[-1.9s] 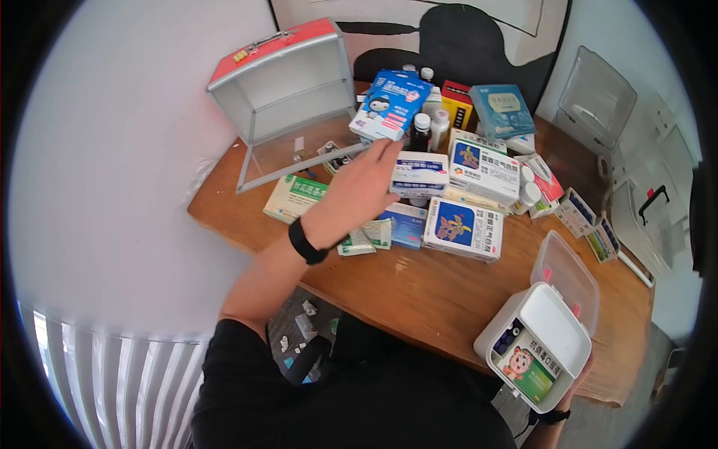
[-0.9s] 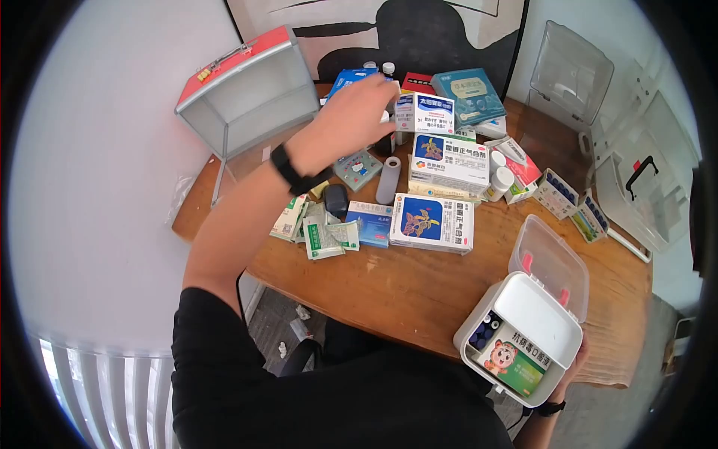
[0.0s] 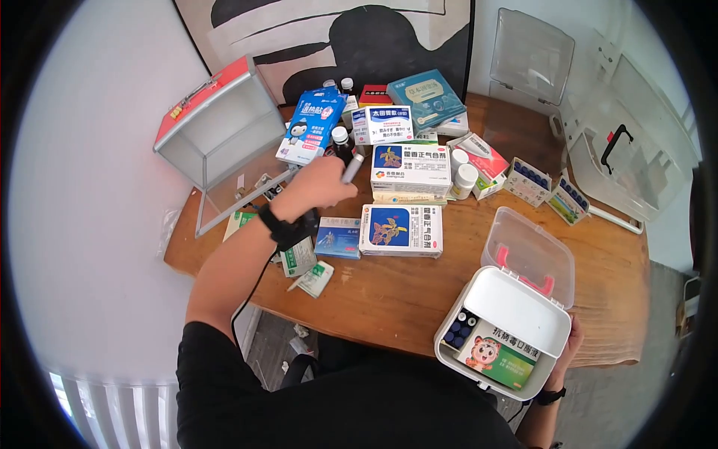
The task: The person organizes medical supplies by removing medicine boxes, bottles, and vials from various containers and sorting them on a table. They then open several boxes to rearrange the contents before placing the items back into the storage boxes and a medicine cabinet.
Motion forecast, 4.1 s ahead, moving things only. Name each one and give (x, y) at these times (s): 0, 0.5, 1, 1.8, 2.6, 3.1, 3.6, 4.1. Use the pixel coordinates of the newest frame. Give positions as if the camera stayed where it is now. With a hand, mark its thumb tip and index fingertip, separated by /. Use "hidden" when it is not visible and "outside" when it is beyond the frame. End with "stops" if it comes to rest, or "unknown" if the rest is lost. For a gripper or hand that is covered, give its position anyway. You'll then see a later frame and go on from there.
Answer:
long gray sliding pill case: (352, 169) (392, 207) (496, 309) (527, 321) (511, 328) (510, 325) (507, 324) outside
white first aid box with clear lid and red handle: (504, 331) (497, 333) (485, 332) (501, 335) stops
left hand: (344, 190)/(337, 183) (388, 206)/(399, 191) (499, 306)/(505, 291) (510, 335)/(547, 307) (484, 342)/(519, 310) (480, 341)/(513, 305) (478, 341)/(511, 305) outside/(521, 414)
right hand: (559, 315)/(557, 331) (561, 314)/(556, 331) (563, 316)/(554, 328) (560, 323)/(552, 335) (560, 316)/(543, 339) (566, 314)/(551, 339) (562, 315)/(550, 335) outside

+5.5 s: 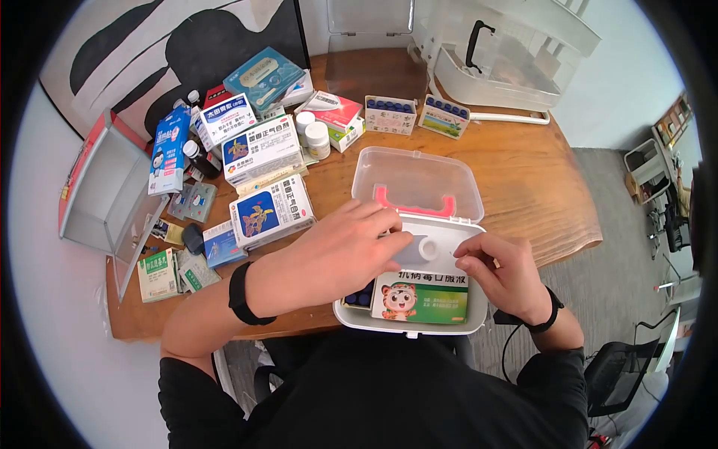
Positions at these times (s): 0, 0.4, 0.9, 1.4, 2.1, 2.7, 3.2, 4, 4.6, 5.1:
small dark blue pill case: (193, 238) (193, 238) (200, 242) (196, 234) (416, 266) (460, 255) (454, 257) hidden hidden hidden
white first aid box with clear lid and red handle: (413, 273) (417, 280) (410, 272) (409, 273) (429, 275) (429, 275) (424, 271) (441, 247) (496, 213) (562, 173)
left hand: (389, 273)/(407, 241) (367, 261)/(379, 252) (195, 254)/(193, 225) (194, 251)/(186, 215) (421, 295)/(438, 234) (468, 284)/(466, 240) (379, 339)/(386, 323) (362, 335)/(342, 332) (345, 314)/(332, 306) (339, 300)/(326, 293)
right hand: (459, 261)/(463, 256) (458, 263)/(462, 260) (481, 256)/(477, 265) (475, 259)/(472, 265) (535, 245)/(509, 237) (502, 216)/(488, 211) (476, 194)/(459, 192) (481, 341)/(484, 261) (502, 277)/(531, 230) (568, 209)/(590, 178)

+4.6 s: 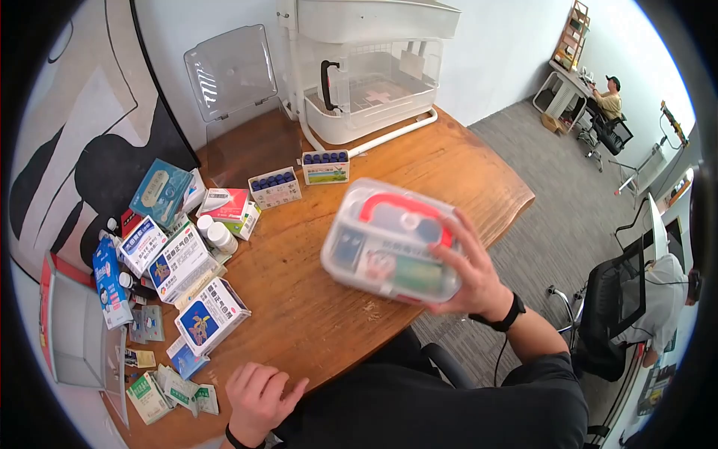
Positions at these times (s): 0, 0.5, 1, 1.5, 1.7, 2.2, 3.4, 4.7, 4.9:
white first aid box with clear lid and red handle: (395, 242) (460, 161) (468, 145) (459, 149) stops
large clear storage bin with black handle: (376, 88) (376, 88) (376, 88) (376, 88) (381, 81) (391, 92) (304, 350) (319, 312) (318, 313)
left hand: (300, 383)/(284, 382) (288, 375)/(272, 374) (281, 383)/(266, 382) (285, 390)/(268, 391) (283, 390)/(265, 391) (284, 388)/(266, 387) (320, 414)/(230, 358) (206, 361)/(184, 297) (190, 300)/(169, 256)
right hand: (426, 297)/(430, 247) (478, 194)/(488, 154) (479, 163)/(495, 132) (399, 103)/(397, 120) (398, 99)/(391, 107) (402, 117)/(392, 117) (401, 324)/(390, 328) (404, 272)/(400, 283) (399, 280)/(396, 287)

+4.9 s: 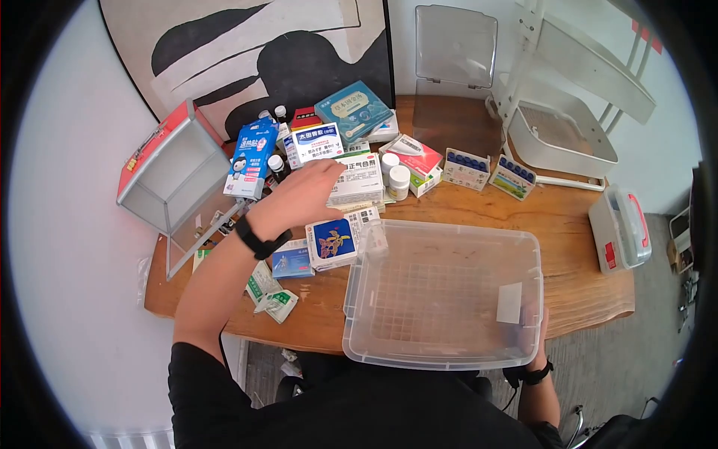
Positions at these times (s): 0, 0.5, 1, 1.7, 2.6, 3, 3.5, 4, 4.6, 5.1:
large clear storage bin with black handle: (444, 295) (444, 293) (443, 297) (453, 300) (466, 298) (463, 299) (458, 300) (452, 303) (453, 303) (447, 306)
large white medicine box with blue picture: (348, 180) (348, 176) (397, 172) (446, 320) (461, 326) (463, 325) (464, 308) (462, 325) (467, 341) (470, 332)
left hand: (339, 216)/(343, 168) (335, 204)/(338, 158) (359, 209)/(382, 134) (420, 341)/(435, 297) (440, 338)/(449, 307) (434, 341)/(454, 303) (429, 327)/(453, 280) (437, 333)/(451, 297) (443, 351)/(456, 329) (443, 338)/(454, 311)
right hand: (517, 309)/(511, 313) (519, 306)/(513, 315) (519, 305)/(512, 312) (515, 305)/(507, 308) (479, 352)/(504, 310) (479, 351)/(503, 310) (476, 355)/(501, 310) (475, 355)/(497, 312) (479, 353)/(500, 319) (481, 363)/(502, 326)

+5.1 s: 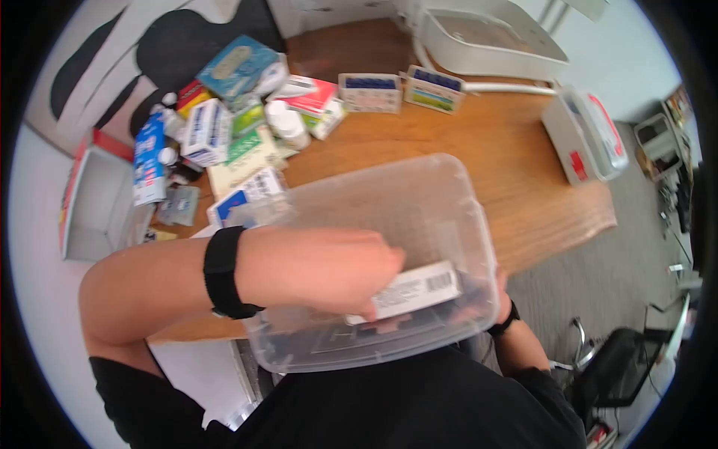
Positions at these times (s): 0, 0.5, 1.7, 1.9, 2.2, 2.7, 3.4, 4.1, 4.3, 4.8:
large clear storage bin with black handle: (370, 265) (383, 261) (415, 236) (410, 237) (427, 228) (477, 144) (449, 158) stops
large white medicine box with blue picture: (404, 293) (465, 199) stops
cream and green medicine box: hidden hidden (158, 283) (160, 283) (163, 285) (171, 293) (177, 303) (180, 321) (206, 329) (259, 292)
bunch of green and white medicine sachets: hidden (198, 286) (198, 286) (198, 286) (198, 283) (199, 287) (194, 296) (207, 304) (240, 312) (335, 259)
left hand: (367, 309)/(377, 271) (213, 171)/(202, 164) (165, 307)/(148, 267) (168, 303)/(153, 257) (177, 312)/(162, 260) (191, 314)/(167, 264) (198, 325)/(167, 278) (198, 340)/(165, 300) (224, 348)/(193, 303) (274, 326)/(237, 260)
right hand: (440, 317)/(455, 269) (469, 278)/(470, 266) (536, 258)/(499, 224) (522, 238)/(501, 220) (500, 219)/(502, 239) (595, 166)/(587, 167) (220, 320)/(201, 293) (226, 324)/(202, 307) (256, 329)/(231, 315) (349, 293)/(332, 274)

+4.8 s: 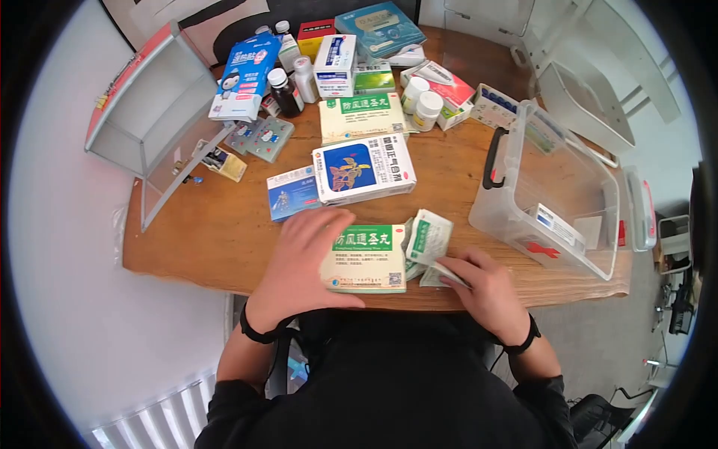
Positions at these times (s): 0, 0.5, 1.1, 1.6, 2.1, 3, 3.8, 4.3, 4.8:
cream and green medicine box: (359, 258) (359, 256) (361, 257) (362, 258) (363, 257) hidden (364, 260) (395, 271) (420, 268)
bunch of green and white medicine sachets: (429, 247) (437, 250) (431, 242) (437, 247) (428, 249) (419, 258) (415, 259) hidden hidden
left hand: (356, 299)/(350, 216) (344, 295)/(321, 217) unknown
right hand: (447, 282)/(440, 260) (445, 261)/(453, 250) (429, 253)/(430, 251) (449, 258)/(458, 239) (438, 271)/(454, 238) (439, 261)/(431, 232) (414, 263)/(418, 233) (433, 264)/(422, 258) (455, 256)/(448, 247)

